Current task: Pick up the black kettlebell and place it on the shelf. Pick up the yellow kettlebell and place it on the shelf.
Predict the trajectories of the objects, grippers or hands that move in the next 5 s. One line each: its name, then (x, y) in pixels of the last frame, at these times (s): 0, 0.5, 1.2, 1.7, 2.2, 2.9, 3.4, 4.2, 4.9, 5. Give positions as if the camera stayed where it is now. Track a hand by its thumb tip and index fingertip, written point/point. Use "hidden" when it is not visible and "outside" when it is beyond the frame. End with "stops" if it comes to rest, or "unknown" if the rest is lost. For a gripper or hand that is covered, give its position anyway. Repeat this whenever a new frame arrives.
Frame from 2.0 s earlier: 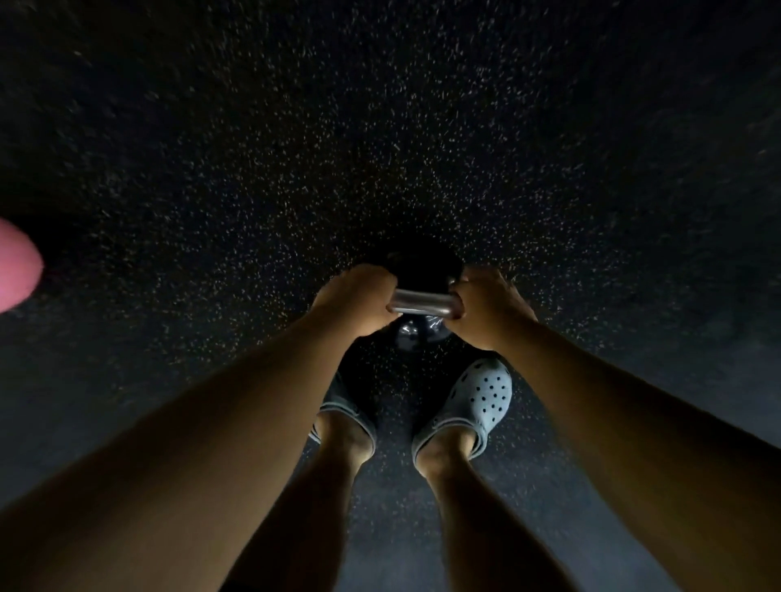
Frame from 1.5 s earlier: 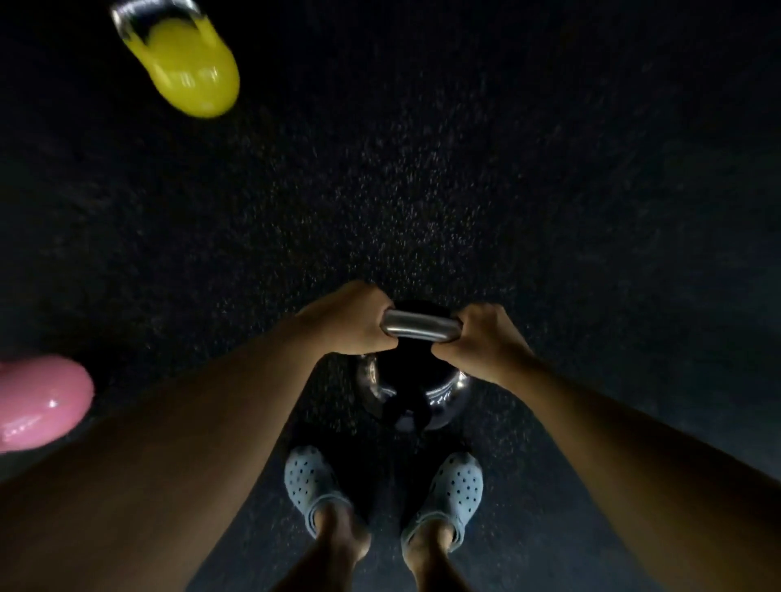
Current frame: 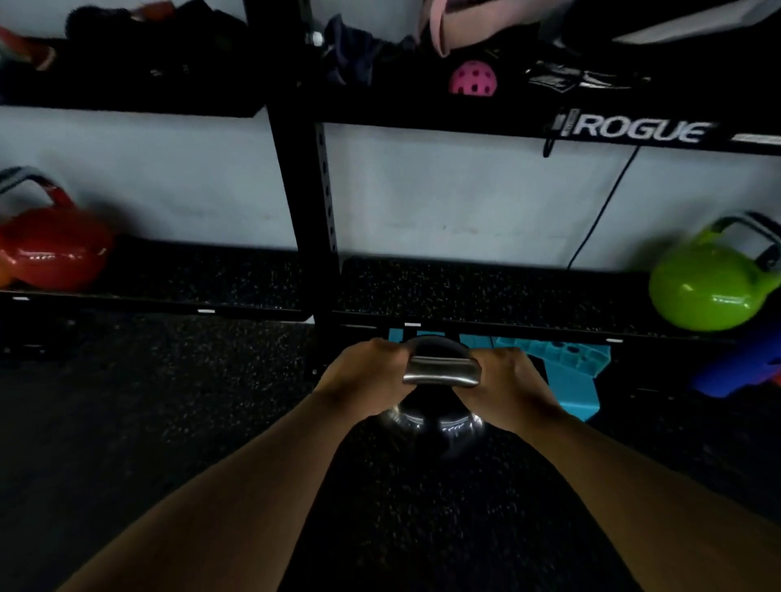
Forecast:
black kettlebell: (433, 409) (420, 284) (422, 269) (420, 266) (413, 259) stops
yellow kettlebell: outside outside outside outside outside outside outside (181, 444) (182, 242) (189, 238)
left hand: (409, 363)/(409, 356) (403, 251)/(408, 236) (414, 222)/(411, 214) (399, 230)/(395, 205) (243, 366)/(253, 355) outside outside (142, 418)/(134, 422) (166, 225)/(158, 224) (175, 222)/(170, 222)
right hand: (453, 374)/(460, 375) (436, 254)/(430, 241) (443, 221)/(445, 218) (425, 219)/(422, 194) (289, 309)/(289, 304) outside outside (189, 407)/(200, 397) (196, 227)/(207, 225) (206, 223)/(215, 223)

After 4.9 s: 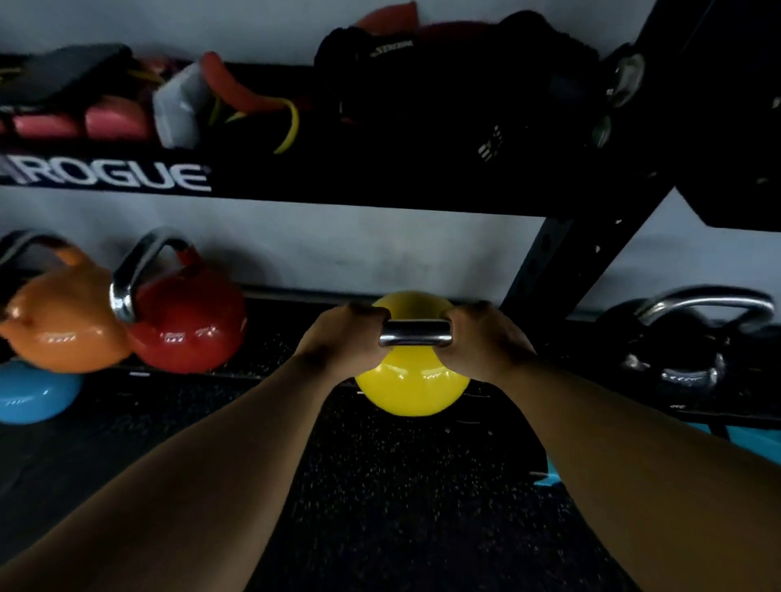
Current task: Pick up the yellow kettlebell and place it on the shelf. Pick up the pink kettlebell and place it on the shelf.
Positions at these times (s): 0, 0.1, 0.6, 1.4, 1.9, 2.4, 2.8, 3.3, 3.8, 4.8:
yellow kettlebell: (412, 358) (416, 350) (425, 345) (425, 339) (428, 329) stops
left hand: (393, 337)/(376, 332) (396, 328)/(383, 323) (403, 302)/(402, 295) (388, 307)/(388, 273) (175, 554)/(185, 523) outside unknown
right hand: (439, 343)/(442, 332) (445, 332)/(448, 326) (449, 304)/(451, 295) (428, 300)/(426, 268) (221, 488)/(225, 491) outside unknown

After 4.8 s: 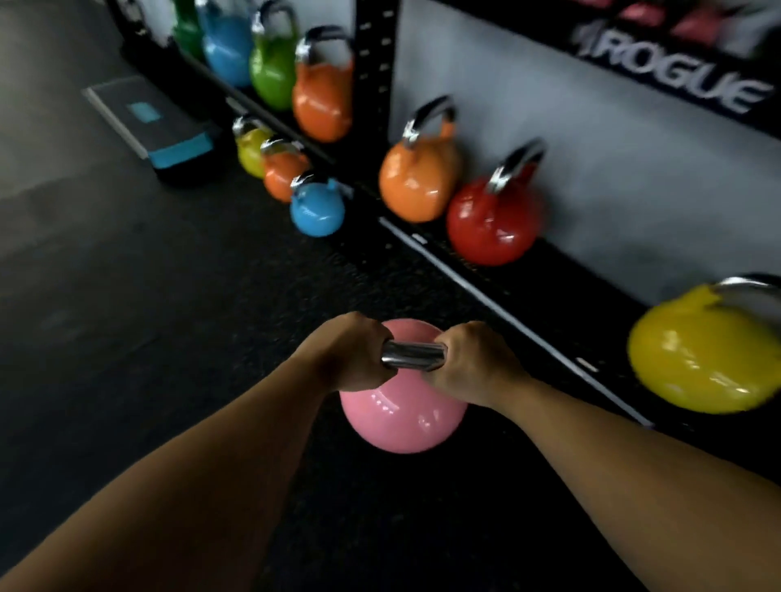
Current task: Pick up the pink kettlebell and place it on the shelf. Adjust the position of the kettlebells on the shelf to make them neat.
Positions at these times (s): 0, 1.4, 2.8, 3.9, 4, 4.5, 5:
pink kettlebell: (404, 391) (568, 281) (546, 269) stops
left hand: (390, 367)/(378, 364) (602, 209)/(603, 207) outside outside outside outside outside
right hand: (427, 371)/(446, 372) (631, 227)/(639, 223) outside outside outside outside outside

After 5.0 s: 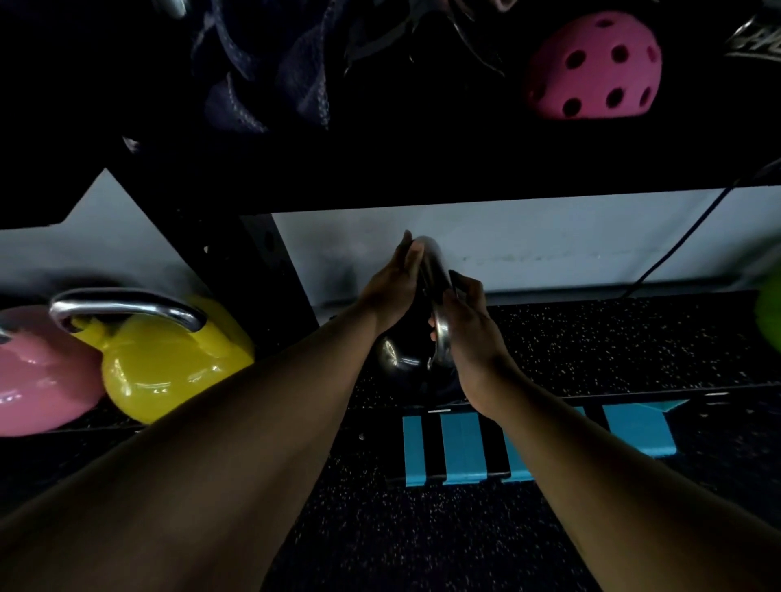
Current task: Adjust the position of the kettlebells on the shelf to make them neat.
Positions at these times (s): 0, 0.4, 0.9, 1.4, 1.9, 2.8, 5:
black kettlebell: (421, 347) (416, 344) (415, 347) (416, 346) (415, 332) stops
left hand: (420, 243)/(410, 228) (414, 245)/(411, 231) (412, 243)/(412, 230) (414, 241)/(411, 231) (387, 326)/(399, 320) (57, 297)/(74, 279) unknown
right hand: (446, 291)/(436, 279) (437, 294)/(434, 274) (436, 294)/(437, 269) (436, 292)/(429, 268) (428, 339)/(437, 310) (85, 307)/(121, 282) unknown

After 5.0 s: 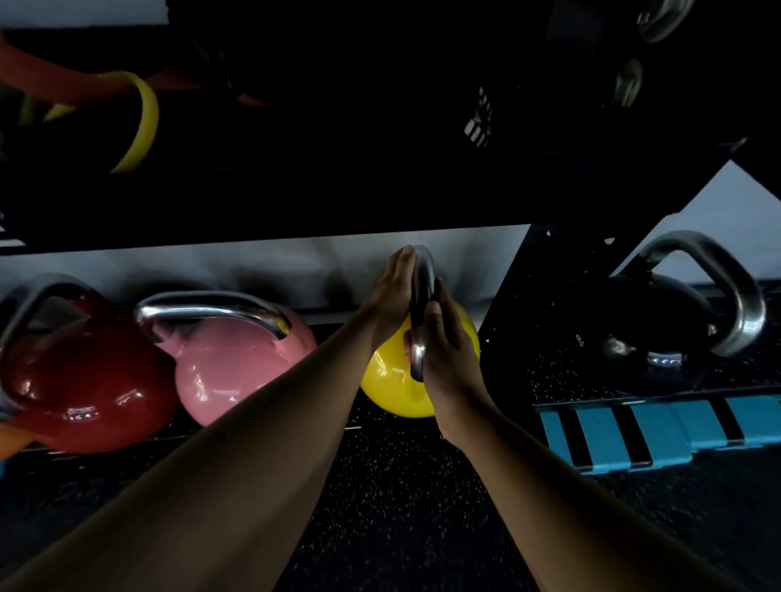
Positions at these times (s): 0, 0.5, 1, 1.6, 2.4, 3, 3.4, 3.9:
pink kettlebell: (238, 364) (238, 364) (238, 364) (238, 364) (266, 371) stops

